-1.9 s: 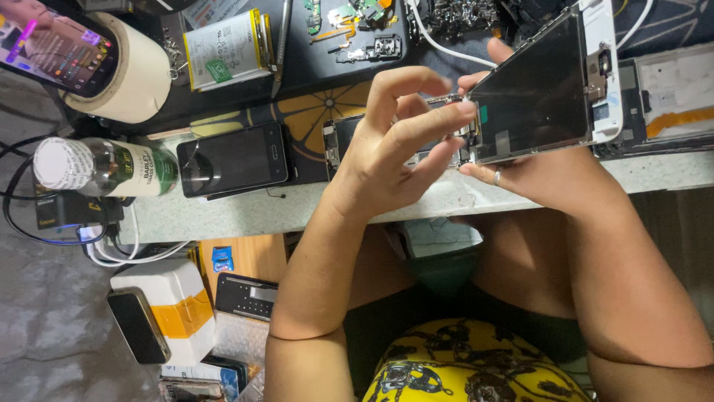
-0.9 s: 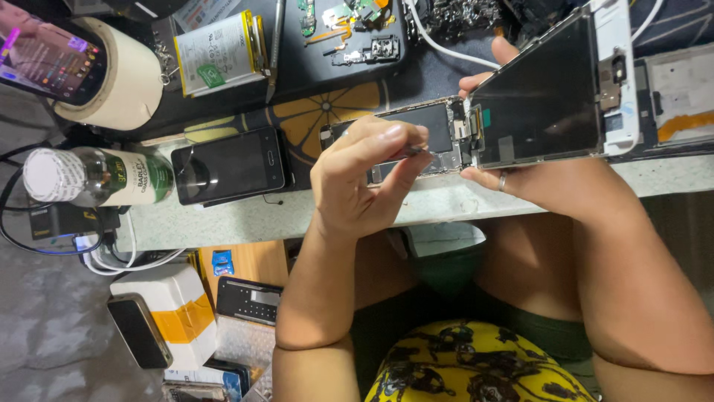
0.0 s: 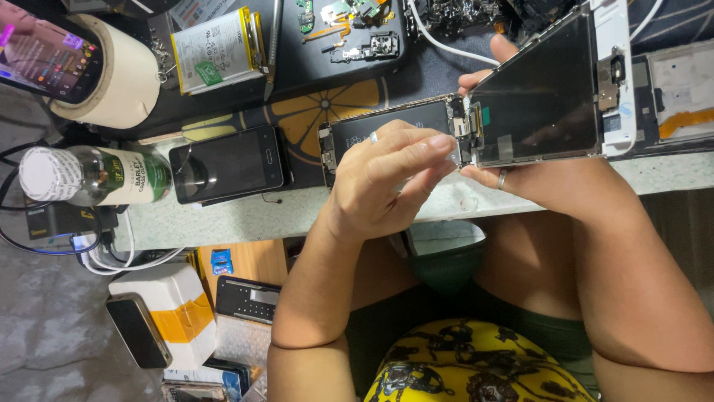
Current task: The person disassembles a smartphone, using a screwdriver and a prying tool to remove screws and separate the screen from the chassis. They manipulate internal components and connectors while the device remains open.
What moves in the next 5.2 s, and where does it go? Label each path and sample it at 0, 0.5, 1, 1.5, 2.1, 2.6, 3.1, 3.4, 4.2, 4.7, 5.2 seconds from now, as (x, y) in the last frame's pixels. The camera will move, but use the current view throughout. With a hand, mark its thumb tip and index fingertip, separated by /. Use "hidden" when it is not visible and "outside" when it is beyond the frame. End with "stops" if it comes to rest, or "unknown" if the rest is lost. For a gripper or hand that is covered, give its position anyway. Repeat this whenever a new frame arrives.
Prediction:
red-capped precision screwdriver: (451, 155) hidden hidden hidden (462, 153) (461, 150) (454, 141) (415, 112) (385, 99) (375, 90) (397, 118)
white-framed smartphone screen assembly: (553, 94) (553, 94) (555, 96) (557, 92) (559, 91) (557, 89) (557, 88) (555, 88) (552, 86) (569, 73) (575, 78)
left hand: (451, 164)/(446, 133) (461, 171)/(470, 142) (471, 171)/(478, 136) (452, 162)/(472, 141) (465, 162)/(461, 132) (457, 155)/(466, 130) (456, 151)/(452, 112) (429, 134)/(388, 93) (381, 94)/(359, 51) (382, 96)/(355, 65) (408, 129)/(369, 103)
right hand: (461, 175)/(499, 42) (457, 170)/(497, 43) (458, 173)/(500, 44) (464, 177)/(499, 45) (458, 174)/(500, 43) (463, 177)/(498, 43) (462, 179)/(497, 43) (460, 180)/(497, 45) (462, 180)/(502, 48) (488, 164)/(581, 104) (472, 156)/(505, 138)

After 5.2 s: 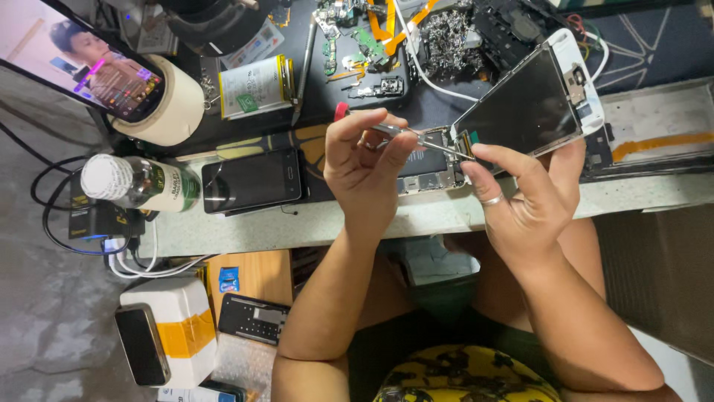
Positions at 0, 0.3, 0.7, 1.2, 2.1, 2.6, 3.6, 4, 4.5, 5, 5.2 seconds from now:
red-capped precision screwdriver: (402, 133) (397, 134) (403, 135) (385, 139) (435, 163) (459, 173) (465, 156) (465, 157) (457, 147) (458, 149) (448, 149)
left hand: (410, 142)/(381, 120) (412, 140)/(382, 121) (425, 141)/(395, 124) (405, 151)/(357, 120) (448, 172)/(428, 145) (458, 188)/(470, 172) (460, 174)/(470, 155) (461, 175)/(474, 154) (455, 168)/(463, 146) (458, 166)/(452, 142) (455, 166)/(442, 135)
right hand: (460, 165)/(484, 148) (460, 160)/(480, 148) (451, 164)/(472, 154) (480, 179)/(544, 148) (486, 180)/(583, 136) (485, 181)/(581, 136) (486, 175)/(581, 135) (487, 175)/(584, 130) (485, 174)/(587, 132) (481, 175)/(513, 135) (481, 169)/(479, 146)

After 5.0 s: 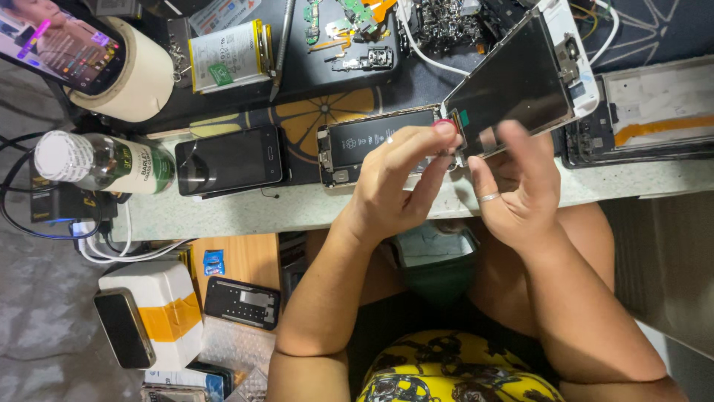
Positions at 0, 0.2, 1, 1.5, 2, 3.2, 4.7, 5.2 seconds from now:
red-capped precision screwdriver: (446, 136) (436, 136) (386, 136) (400, 134) (394, 135) (392, 137) (434, 144) (368, 71)
left hand: (448, 155)/(440, 130) (444, 154)/(429, 121) (400, 142)/(332, 112) (417, 149)/(363, 110) (415, 149)/(367, 114) (412, 143)/(374, 122) (441, 155)/(422, 149) (382, 88)/(375, 84)
right hand: (473, 163)/(508, 121) (473, 157)/(470, 132) (448, 171)/(458, 151) (453, 165)/(459, 151) (475, 161)/(469, 135) (483, 153)/(518, 107) stops

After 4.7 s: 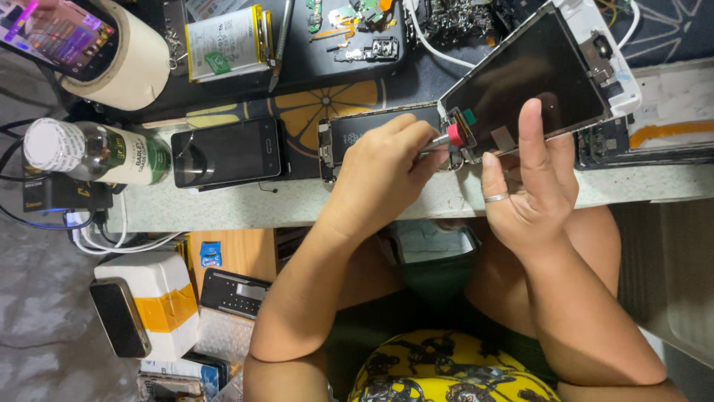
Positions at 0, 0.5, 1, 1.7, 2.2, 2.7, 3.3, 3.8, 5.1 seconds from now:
red-capped precision screwdriver: (437, 143) (372, 64) (409, 70) (337, 138) (338, 141) (362, 135) (355, 141) (412, 144) (354, 119)
white-framed smartphone screen assembly: (538, 78) (539, 79) (538, 76) (533, 77) (542, 76) (550, 81) (551, 85) (548, 85) (531, 85)
slim metal prying knife: (281, 44) (281, 44) (281, 44) (281, 44) (281, 44) (281, 44) (281, 44) (281, 44) (271, 26)
left hand: (445, 155)/(425, 148) (385, 81)/(378, 77) (400, 73)/(402, 73) (347, 157)/(328, 133) (348, 157)/(332, 125) (377, 136)/(367, 115) (368, 142)/(341, 105) (421, 148)/(411, 134) (284, 73)/(289, 51)
right hand: (490, 154)/(528, 106) (489, 153)/(529, 105) (490, 153)/(527, 104) (489, 152)/(530, 108) (489, 153)/(533, 107) (494, 160)/(544, 109) (493, 169)/(553, 114) (492, 166)/(548, 117) (491, 160)/(530, 109)

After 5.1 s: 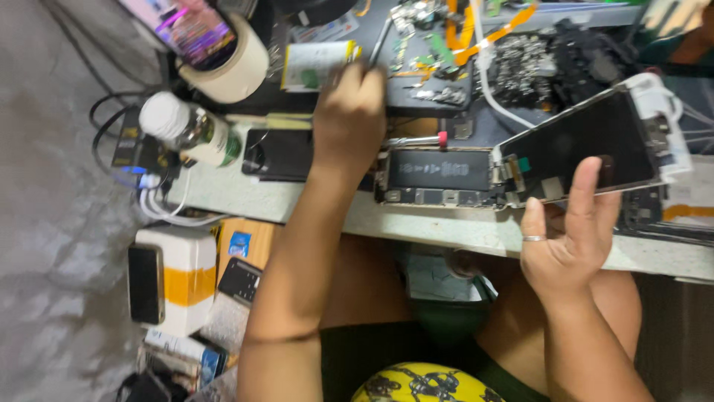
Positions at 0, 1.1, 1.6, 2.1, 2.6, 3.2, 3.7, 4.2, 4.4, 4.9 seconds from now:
white-framed smartphone screen assembly: (589, 143) (587, 147) (601, 144) (603, 149) stops
slim metal prying knife: (379, 45) (376, 36) (356, 139) (423, 237) (429, 241) (441, 254) (444, 254) (432, 244) stops
left hand: (371, 86)/(381, 69) (382, 48)/(365, 31) (393, 145)/(368, 131) (448, 223)/(453, 211) (453, 226)/(458, 216) (462, 239)/(470, 221) (462, 241)/(471, 223) (455, 231)/(460, 220) (451, 230)/(459, 220) (457, 228)/(459, 218)
right hand: (536, 203)/(587, 162) (535, 202)/(590, 167) (538, 201)/(590, 169) (536, 205)/(594, 171) stops

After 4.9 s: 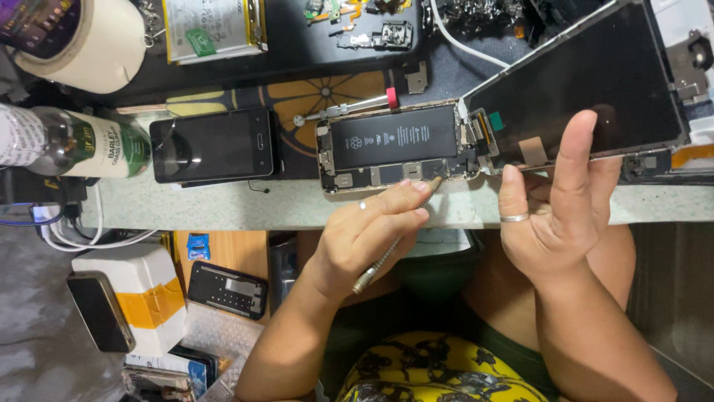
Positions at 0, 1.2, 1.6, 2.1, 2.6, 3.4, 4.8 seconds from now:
white-framed smartphone screen assembly: (590, 86) (586, 87) (587, 84) (591, 83) (593, 74) (597, 72) (591, 79)
left hand: (418, 217)/(417, 210) (416, 209)/(413, 205) (414, 217)/(407, 217) (414, 217)/(407, 217) (417, 223)/(407, 217) (419, 214)/(426, 201) (433, 208)/(423, 205)
right hand: (511, 172)/(580, 125) (509, 176)/(575, 127) (509, 171)/(579, 121) (510, 175)/(593, 130) (514, 166)/(602, 115) (519, 164)/(606, 109) (513, 169)/(599, 118)

